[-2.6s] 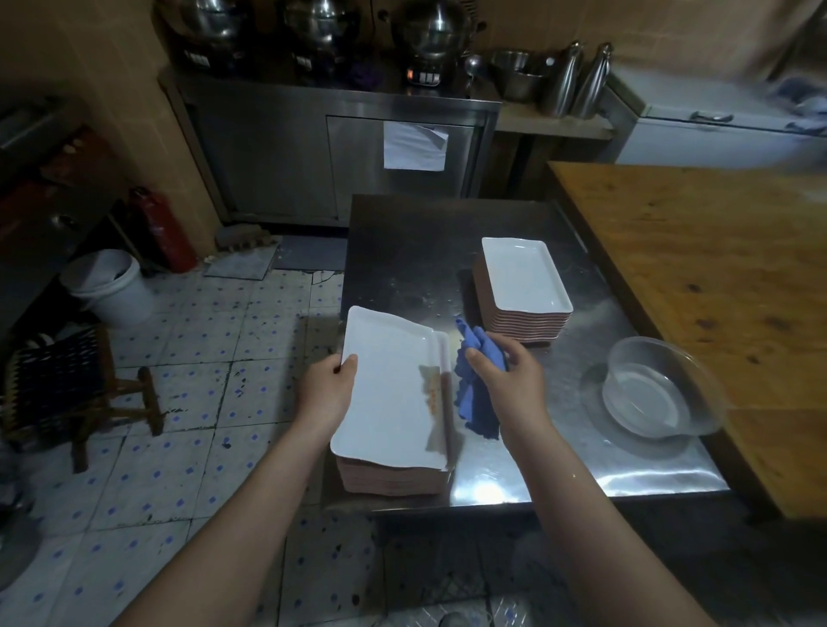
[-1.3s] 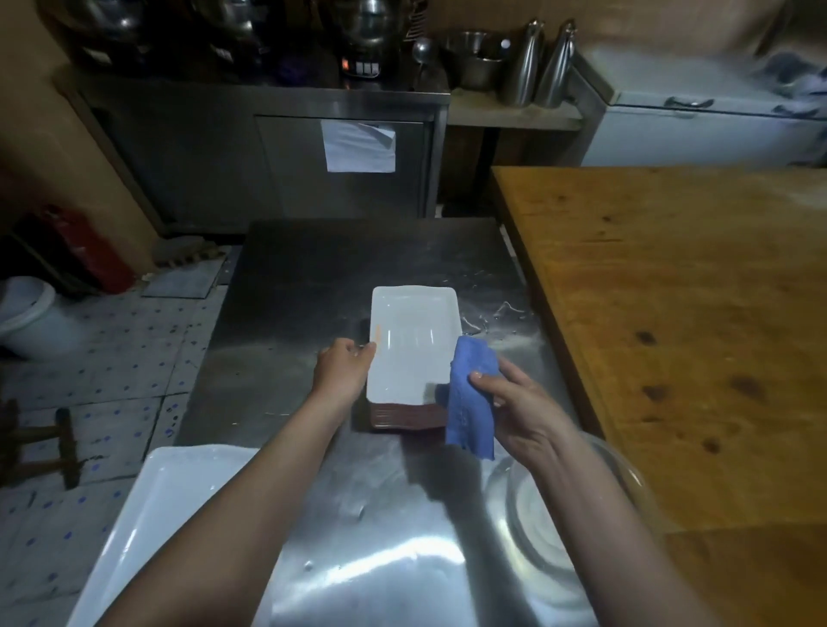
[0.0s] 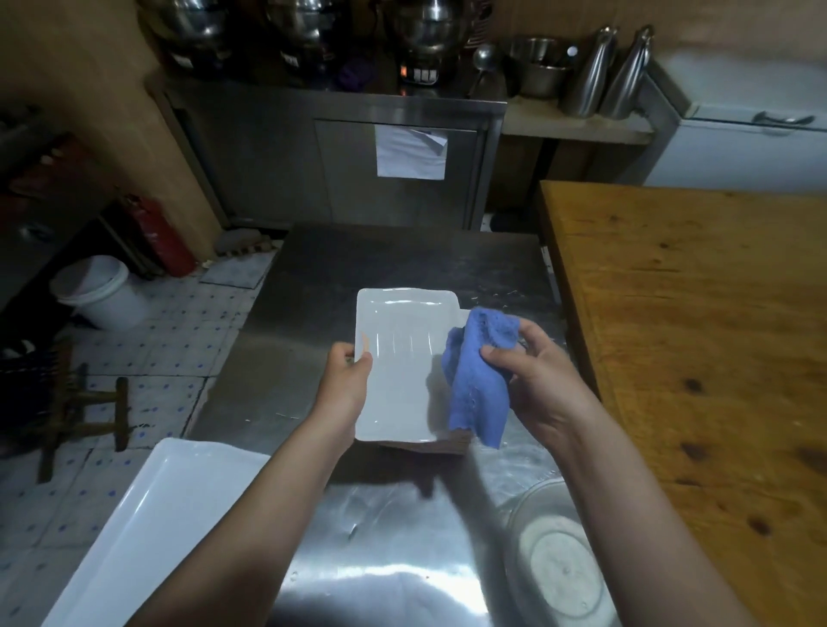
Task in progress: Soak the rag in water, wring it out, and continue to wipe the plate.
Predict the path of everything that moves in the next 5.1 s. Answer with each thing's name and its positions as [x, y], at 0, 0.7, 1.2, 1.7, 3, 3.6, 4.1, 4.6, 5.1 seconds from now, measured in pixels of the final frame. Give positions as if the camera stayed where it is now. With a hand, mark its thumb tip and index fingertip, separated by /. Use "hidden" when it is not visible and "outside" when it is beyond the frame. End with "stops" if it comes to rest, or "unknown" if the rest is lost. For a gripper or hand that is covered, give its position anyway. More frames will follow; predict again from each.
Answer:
blue rag: [479, 375] [304, 597] outside [266, 561] [272, 607] outside [246, 596] [264, 500] outside
small white rectangular plate: [407, 365] outside outside outside outside outside outside outside outside
left hand: [365, 347]/[364, 355] [239, 533]/[250, 528] [158, 619]/[209, 602] outside outside [143, 578]/[185, 615] [134, 561]/[167, 612] [163, 572]/[203, 623] [168, 537]/[198, 584]
right hand: [476, 352]/[481, 320] [296, 543]/[323, 456] [277, 610]/[302, 532] [266, 562]/[288, 475] [244, 624]/[297, 529] outside/[229, 623] unknown

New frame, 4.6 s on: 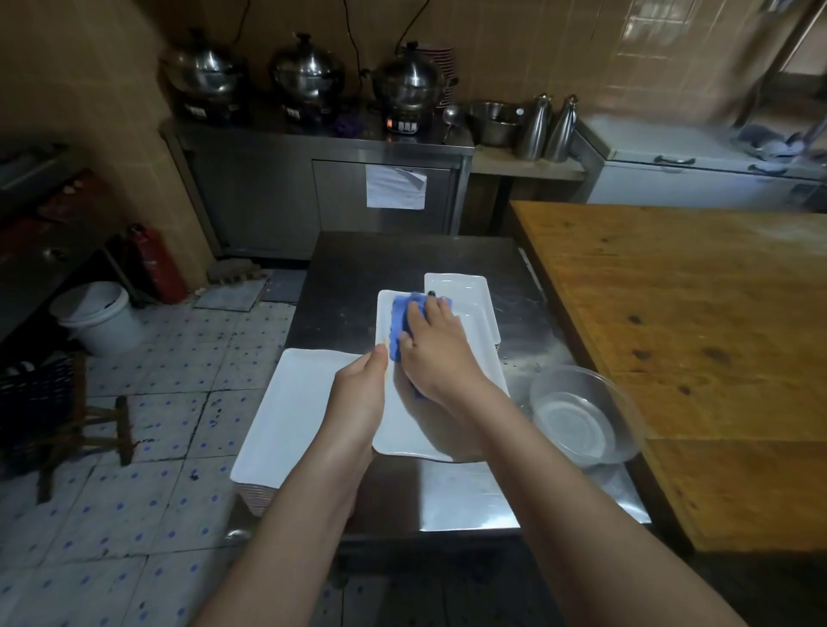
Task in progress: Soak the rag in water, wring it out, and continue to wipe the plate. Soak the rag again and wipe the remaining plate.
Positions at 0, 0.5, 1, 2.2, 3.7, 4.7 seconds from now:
blue rag: [407, 330] [399, 396] [466, 358] [520, 388] [619, 383] [619, 353]
small white rectangular plate: [435, 375] [430, 371] [440, 383] [452, 447] [486, 435] [486, 435]
left hand: [379, 340]/[406, 360] [366, 337]/[388, 360] [385, 341]/[407, 363] [421, 435]/[420, 446] [604, 389]/[610, 386] [625, 334]/[619, 357]
right hand: [402, 337]/[409, 298] [404, 411]/[398, 360] [472, 363]/[475, 331] [522, 373]/[518, 360] [624, 408]/[617, 400] [604, 366]/[617, 367]

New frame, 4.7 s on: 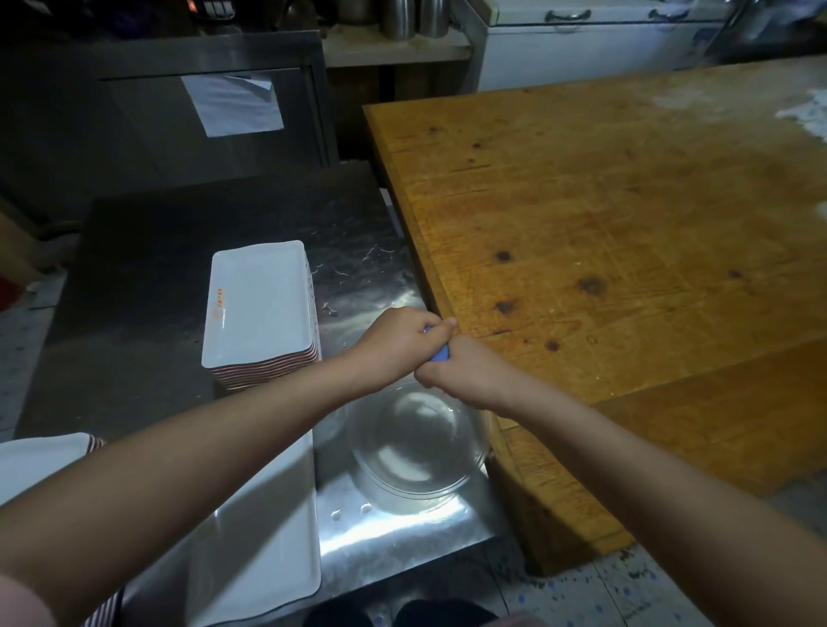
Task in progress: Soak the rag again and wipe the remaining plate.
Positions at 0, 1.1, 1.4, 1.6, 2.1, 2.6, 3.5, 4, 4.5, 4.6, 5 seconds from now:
blue rag: [439, 350] [414, 346] [418, 359] [418, 371] [417, 398] [419, 386] [412, 390] [420, 354] [355, 330] [342, 332] [271, 365]
left hand: [451, 315]/[438, 358] [420, 274]/[416, 320] [412, 292]/[416, 347] [409, 316]/[415, 371] [420, 337]/[419, 394] [455, 334]/[439, 375] [438, 335]/[434, 407] [409, 295]/[415, 322] [350, 316]/[345, 316] [325, 325]/[320, 319] [232, 365]/[202, 377]
right hand: [422, 372]/[433, 376] [409, 306]/[413, 369] [423, 320]/[409, 383] [428, 342]/[409, 394] [425, 355]/[410, 404] [414, 354]/[427, 415] [417, 352]/[426, 430] [432, 316]/[410, 377] [344, 341]/[353, 345] [327, 352]/[348, 343] [260, 373]/[266, 340]

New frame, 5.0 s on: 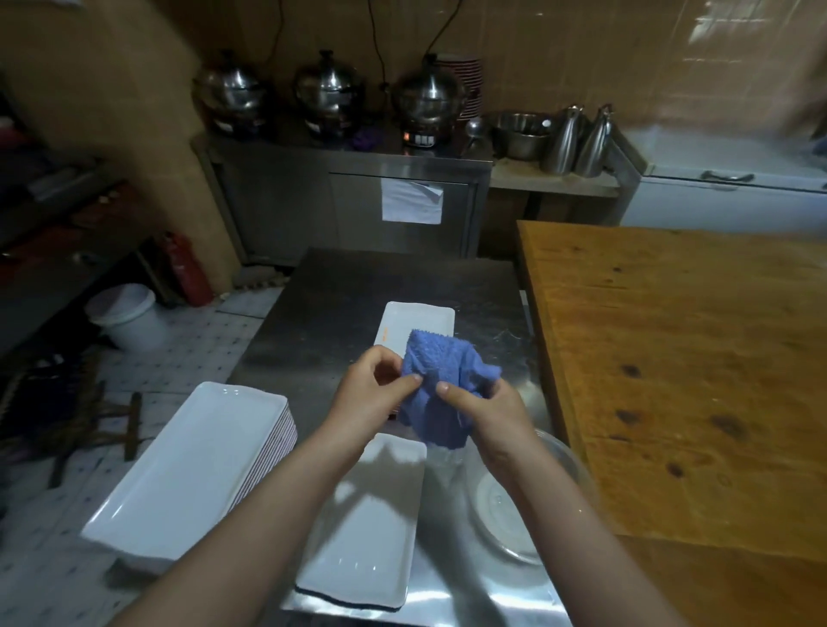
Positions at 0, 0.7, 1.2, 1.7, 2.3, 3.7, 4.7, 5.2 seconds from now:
blue rag: [442, 385] [375, 365] [372, 358] [397, 356] [430, 343] [496, 372] [603, 455] [457, 409]
small white rectangular plate: [413, 327] [413, 327] [413, 327] [413, 327] [414, 355] [404, 374] [490, 376] [439, 420]
left hand: [416, 376]/[402, 376] [358, 340]/[354, 336] [355, 343]/[358, 330] [374, 335]/[378, 330] [388, 340]/[383, 339] [364, 345]/[375, 348] [461, 346]/[467, 348] [400, 376]/[413, 379]
right hand: [433, 388]/[441, 367] [377, 352]/[377, 342] [388, 345]/[395, 335] [409, 326]/[404, 329] [433, 323]/[432, 323] [492, 333]/[484, 328] [605, 419]/[607, 417] [457, 371]/[455, 368]

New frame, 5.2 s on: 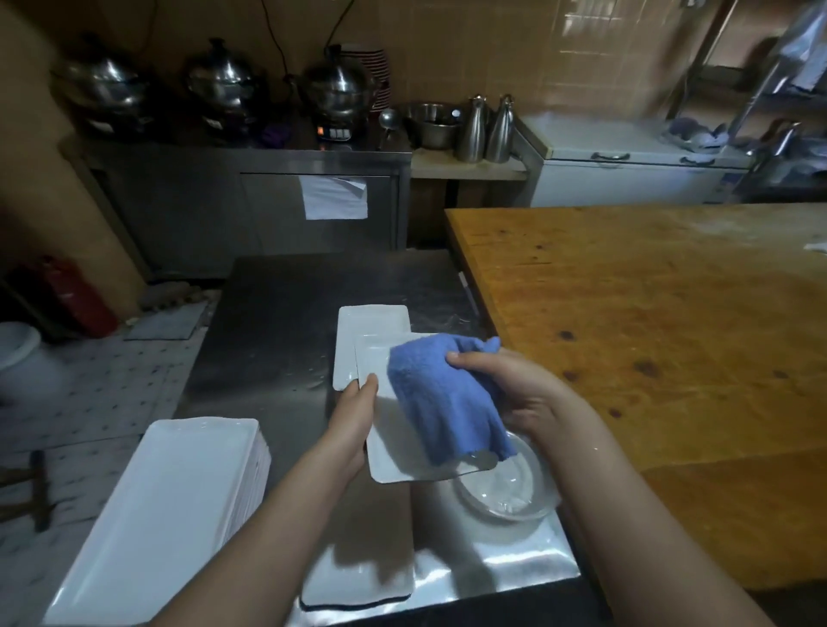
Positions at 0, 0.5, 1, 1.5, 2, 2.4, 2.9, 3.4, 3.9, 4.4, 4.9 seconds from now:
blue rag: [446, 397] [343, 438] [337, 393] [311, 425] [309, 436] [344, 376] [362, 400] [361, 460] [391, 399] [436, 436] [431, 458]
small white rectangular plate: [420, 411] [340, 415] [339, 440] [320, 423] [292, 409] [332, 423] [340, 436] [348, 419] [354, 429] [358, 496] [365, 516]
left hand: [377, 376]/[389, 377] [272, 378]/[298, 382] [255, 385]/[286, 387] [228, 372]/[260, 389] [224, 371]/[246, 379] [262, 381]/[286, 381] [275, 383]/[296, 394] [278, 378]/[306, 383] [284, 386]/[309, 387] [293, 454]/[314, 457] [325, 476]/[333, 501]
right hand: [440, 362]/[437, 359] [348, 407]/[355, 338] [276, 389]/[282, 349] [245, 427]/[248, 369] [289, 442]/[311, 385] [333, 371]/[355, 333] [298, 389]/[317, 348] [317, 472]/[332, 409] [381, 391]/[415, 361] [427, 434]/[444, 406] [443, 432]/[429, 437]

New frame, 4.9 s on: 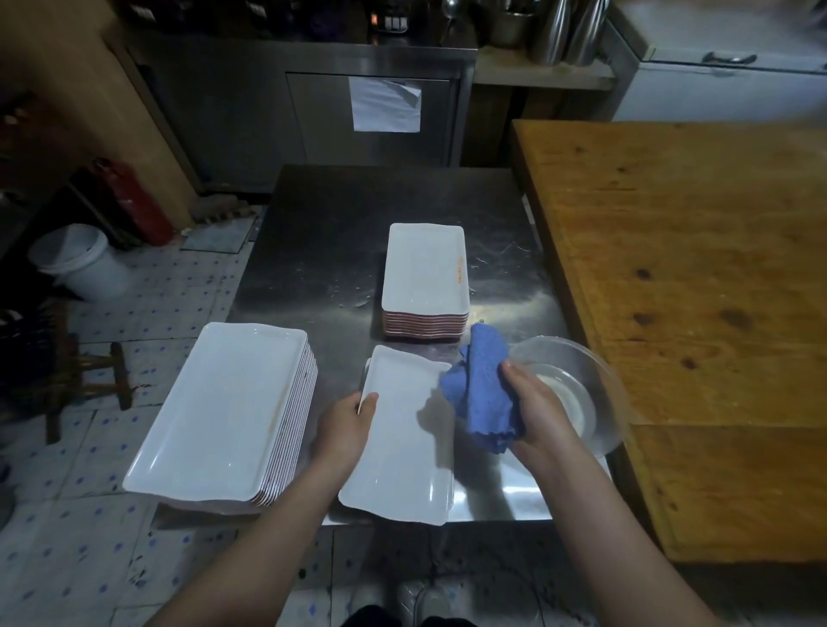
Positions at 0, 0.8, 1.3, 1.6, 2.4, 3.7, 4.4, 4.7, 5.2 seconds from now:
blue rag: [482, 388] [472, 343] [449, 278] [454, 273] [445, 289] [400, 341] [423, 344] [440, 294] [438, 289]
small white rectangular plate: [406, 433] [409, 462] stops
small white rectangular plate: [425, 269] [425, 269] [417, 251] [410, 226] [465, 317] [390, 360] [375, 330] [390, 344] [402, 348]
left hand: [371, 392]/[378, 417] [369, 338]/[355, 337] [397, 268]/[392, 265] [385, 236]/[391, 243] [415, 294]/[427, 295] [342, 308]/[374, 319] [333, 294]/[362, 302] [349, 299]/[381, 318] [359, 310]/[386, 314]
right hand: [499, 363]/[482, 367] [490, 324]/[477, 325] [465, 259]/[449, 263] [469, 252]/[451, 255] [464, 286]/[450, 274] [364, 357]/[368, 307] [411, 365]/[428, 316] [434, 307]/[448, 271] [417, 289]/[436, 262]

